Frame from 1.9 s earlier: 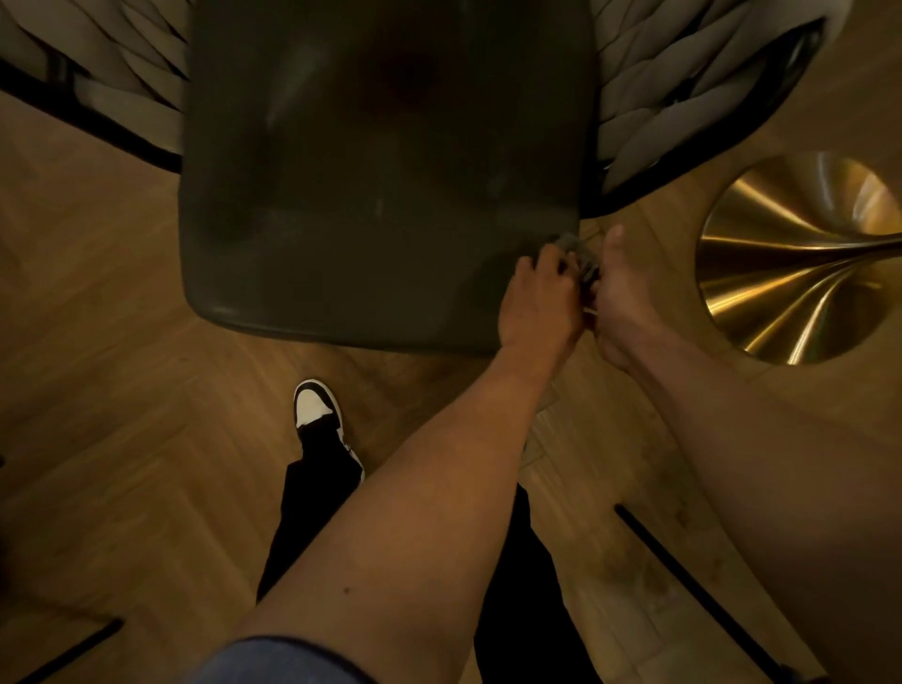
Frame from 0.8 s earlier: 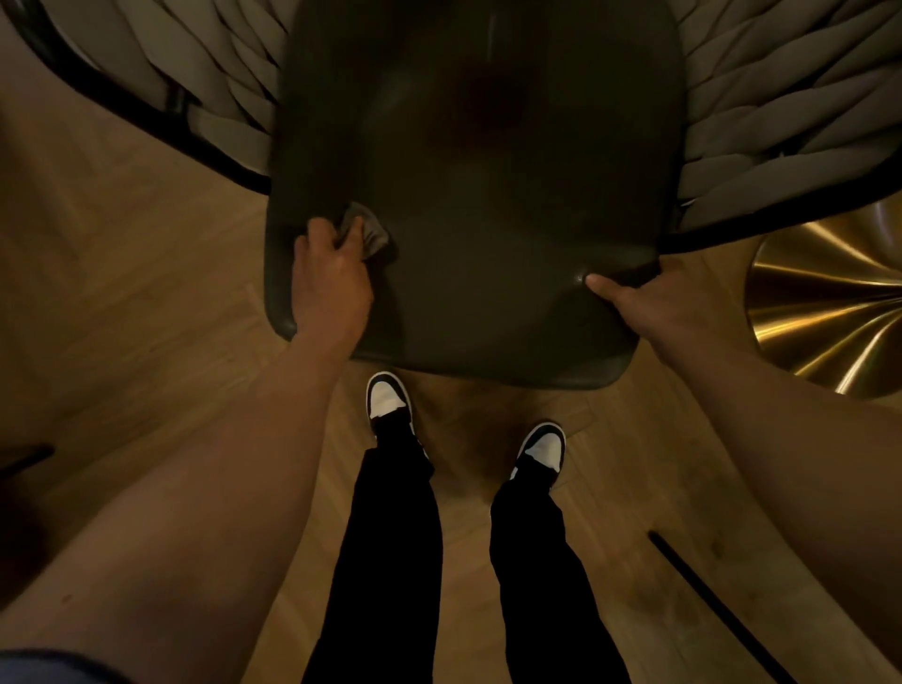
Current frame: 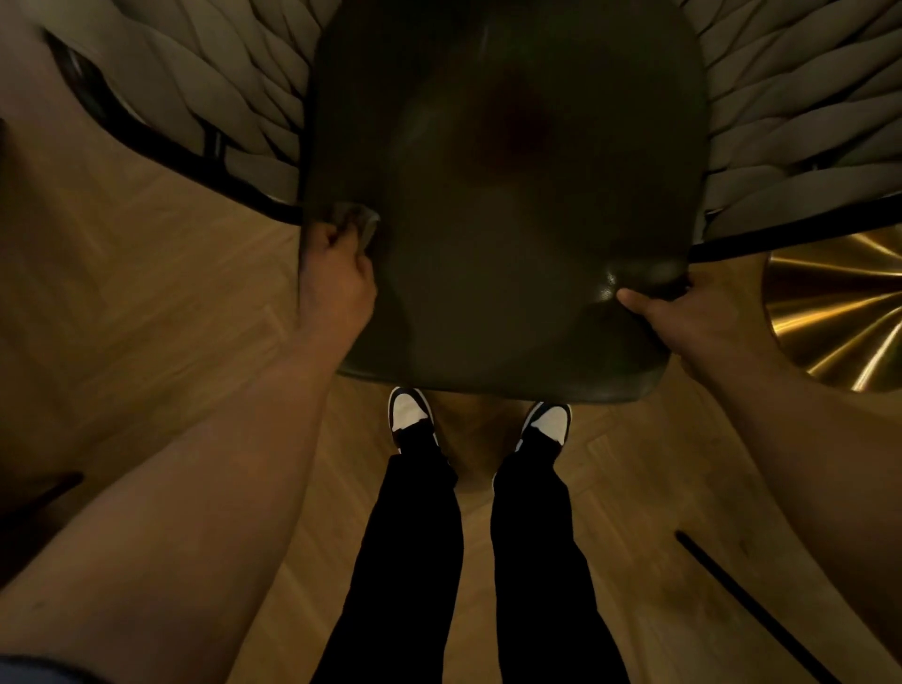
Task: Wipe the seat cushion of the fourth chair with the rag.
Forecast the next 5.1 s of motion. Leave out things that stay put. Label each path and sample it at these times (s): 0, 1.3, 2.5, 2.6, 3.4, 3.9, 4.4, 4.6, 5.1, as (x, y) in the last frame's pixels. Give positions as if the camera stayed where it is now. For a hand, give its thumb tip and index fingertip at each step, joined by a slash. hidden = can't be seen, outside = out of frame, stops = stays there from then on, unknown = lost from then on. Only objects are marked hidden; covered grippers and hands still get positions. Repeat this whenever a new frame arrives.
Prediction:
gray-brown rag: (357, 223) (653, 253) (315, 178) (324, 176) (517, 181) (642, 189) (696, 200) (645, 190) (486, 167)
left hand: (355, 251)/(348, 224) (627, 281)/(641, 228) (312, 202)/(295, 173) (325, 200)/(311, 182) (519, 210)/(501, 171) (640, 226)/(626, 180) (686, 242)/(702, 191) (628, 229)/(640, 176) (468, 202)/(476, 146)
right hand: (610, 285)/(652, 277) (725, 221)/(676, 252) (679, 185)/(686, 209) (690, 180)/(682, 210) (751, 145)/(696, 199) (764, 146)/(700, 212) (728, 176)/(691, 207) (677, 181)/(709, 179) (620, 174)/(696, 142)

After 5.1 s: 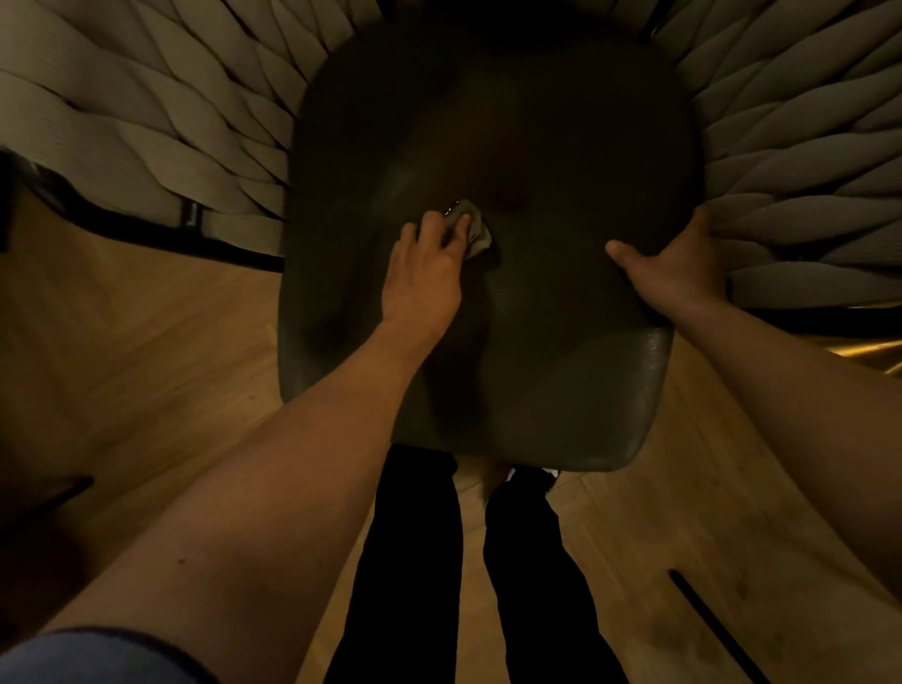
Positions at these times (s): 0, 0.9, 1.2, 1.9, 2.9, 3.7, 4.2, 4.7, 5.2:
gray-brown rag: (468, 228) (299, 193) (311, 185) (542, 202) (646, 212) (378, 163) (309, 133) (361, 128) (561, 149)
left hand: (449, 262)/(458, 207) (294, 220)/(289, 210) (316, 216)/(312, 211) (541, 237)/(530, 190) (623, 244)/(645, 201) (350, 193)/(364, 150) (317, 155)/(313, 141) (358, 161)/(358, 148) (549, 189)/(544, 140)
right hand: (606, 238)/(690, 205) (630, 217)/(688, 213) (718, 159)/(687, 204) (762, 165)/(695, 202) (664, 213)/(707, 190) (605, 213)/(694, 175) (605, 211)/(695, 175) (775, 123)/(711, 181) (784, 99)/(692, 171)

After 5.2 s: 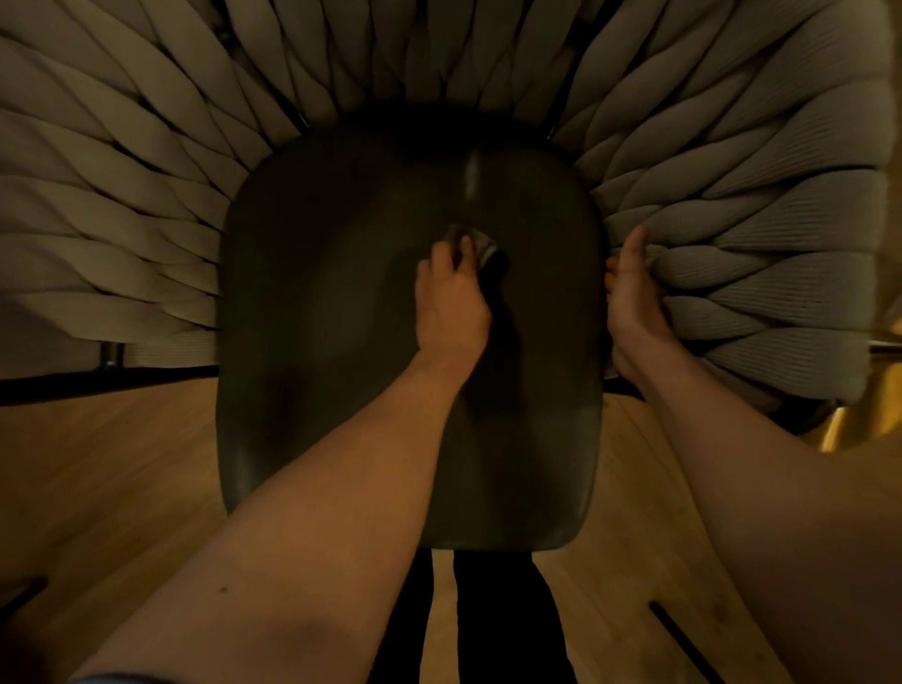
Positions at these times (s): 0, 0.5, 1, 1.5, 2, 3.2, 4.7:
gray-brown rag: (475, 247) (602, 255) (492, 242) (334, 228) (238, 217) (551, 207) (322, 185)
left hand: (468, 284)/(459, 238) (606, 308)/(614, 259) (475, 277)/(484, 237) (314, 262)/(321, 218) (240, 233)/(230, 221) (549, 240)/(532, 191) (298, 215)/(305, 183)
right hand: (650, 220)/(601, 252) (626, 224)/(602, 244) (556, 219)/(601, 207) (514, 240)/(596, 203) (515, 234)/(594, 205) (650, 144)/(589, 218) (500, 211)/(581, 175)

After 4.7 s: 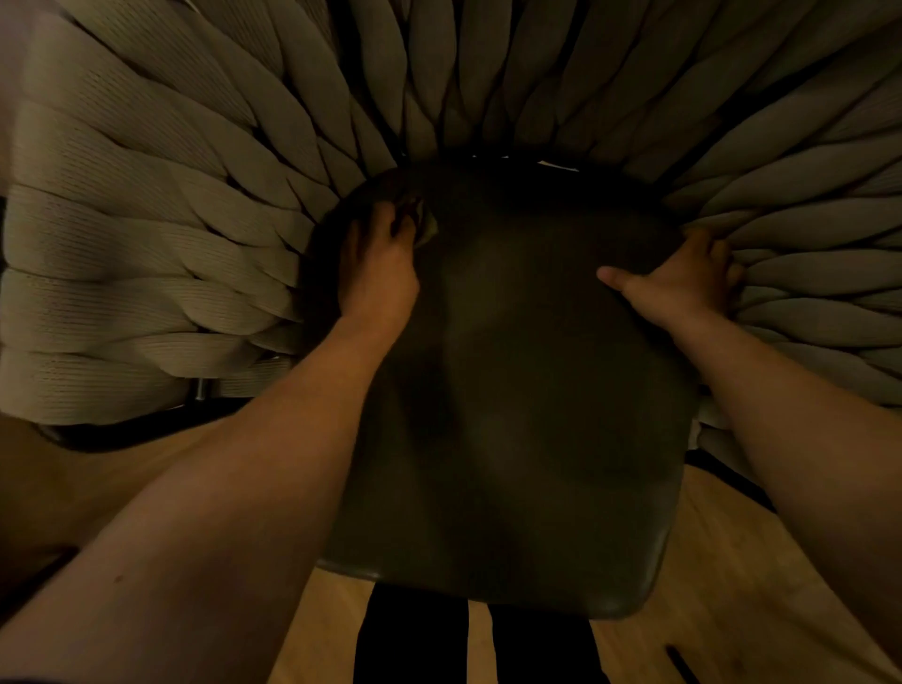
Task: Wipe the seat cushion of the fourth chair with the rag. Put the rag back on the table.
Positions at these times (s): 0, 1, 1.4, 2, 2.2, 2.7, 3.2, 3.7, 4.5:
gray-brown rag: (417, 221) (533, 208) (686, 234) (512, 157) (448, 169) (334, 250) (536, 516) outside hidden
left hand: (390, 251)/(399, 217) (514, 239)/(517, 209) (674, 282)/(686, 245) (509, 196)/(512, 183) (454, 182)/(460, 162) (329, 265)/(335, 278) (514, 525)/(541, 467) outside unknown
right hand: (600, 267)/(690, 237) (749, 211)/(695, 248) (751, 222)/(712, 244) (571, 305)/(664, 225) (571, 310)/(665, 226) (563, 335)/(647, 265) (553, 571)/(569, 528) outside unknown

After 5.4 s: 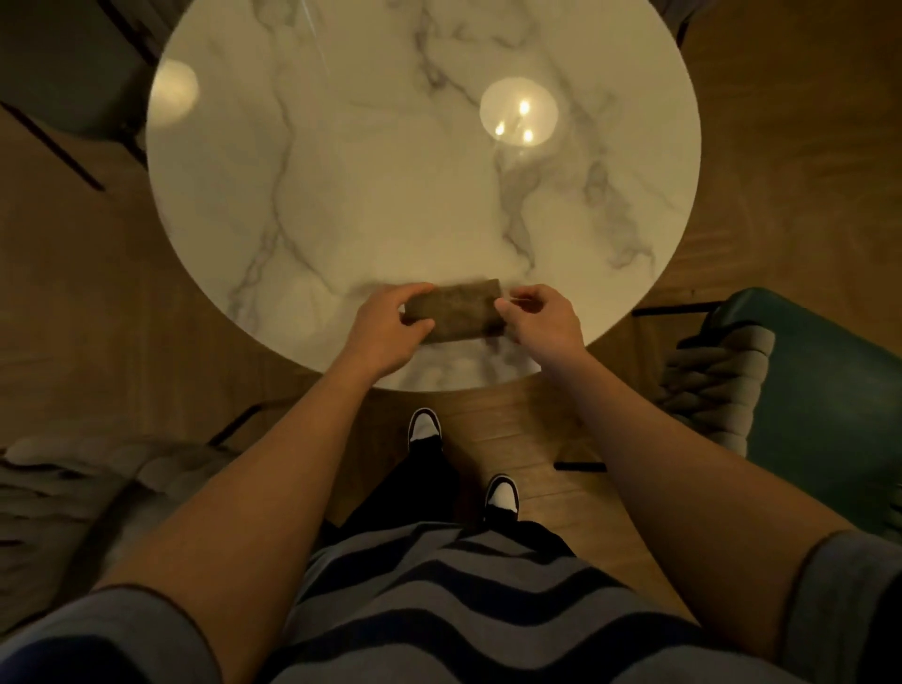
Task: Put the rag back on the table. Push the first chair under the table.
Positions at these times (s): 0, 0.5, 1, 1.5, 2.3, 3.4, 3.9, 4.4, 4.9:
woven gray chair with olive seat: (120, 543) (120, 543) (120, 543) (120, 543) (120, 543) (120, 543) (120, 543) (146, 640) (173, 650)
left hand: (432, 319)/(433, 285) (427, 325)/(436, 300) (431, 320)/(434, 314) (420, 472)/(421, 468) outside outside outside outside outside
right hand: (498, 299)/(509, 294) (473, 314)/(467, 302) (486, 300)/(476, 297) (480, 453)/(478, 456) outside outside outside outside outside

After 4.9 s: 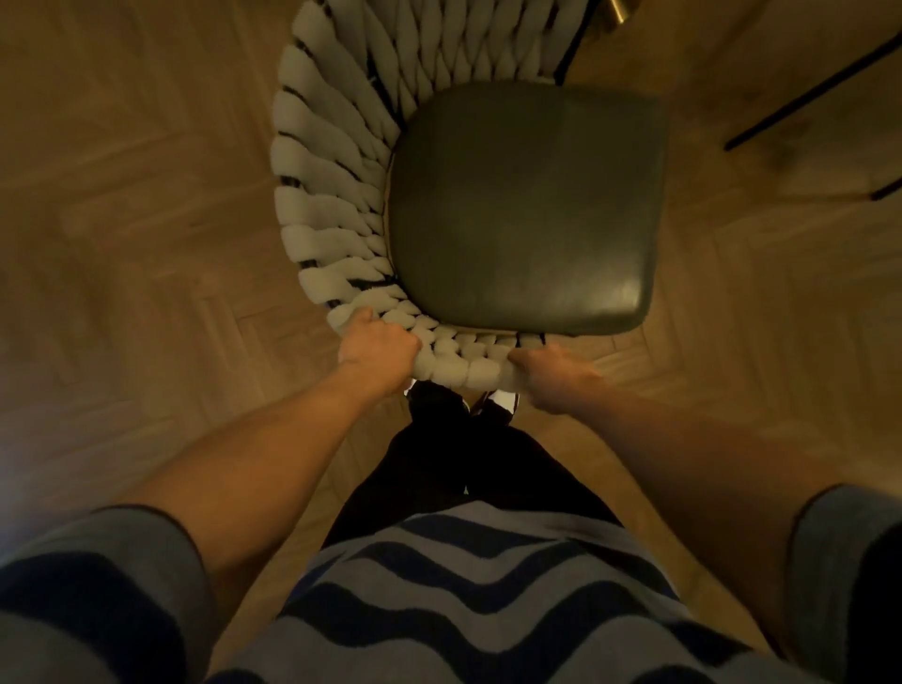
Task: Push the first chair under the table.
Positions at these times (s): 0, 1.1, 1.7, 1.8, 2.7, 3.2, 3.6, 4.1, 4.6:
woven gray chair with olive seat: (507, 209) (561, 201) (563, 207) (564, 204) (521, 201) (517, 197) (519, 131) (537, 22) outside
left hand: (402, 369)/(407, 355) (332, 202)/(380, 208) (349, 178)/(385, 192) (353, 204)/(391, 213) (401, 348)/(411, 317) (390, 308)/(379, 305) (394, 224)/(385, 221) (419, 79)/(409, 87) outside/(440, 14)
right hand: (530, 390)/(512, 364) (410, 362)/(433, 330) (425, 368)/(436, 326) (445, 384)/(452, 340) (581, 408)/(578, 386) (582, 378)/(592, 381) (594, 288)/(600, 294) (626, 143)/(636, 143) (666, 59)/(675, 62)

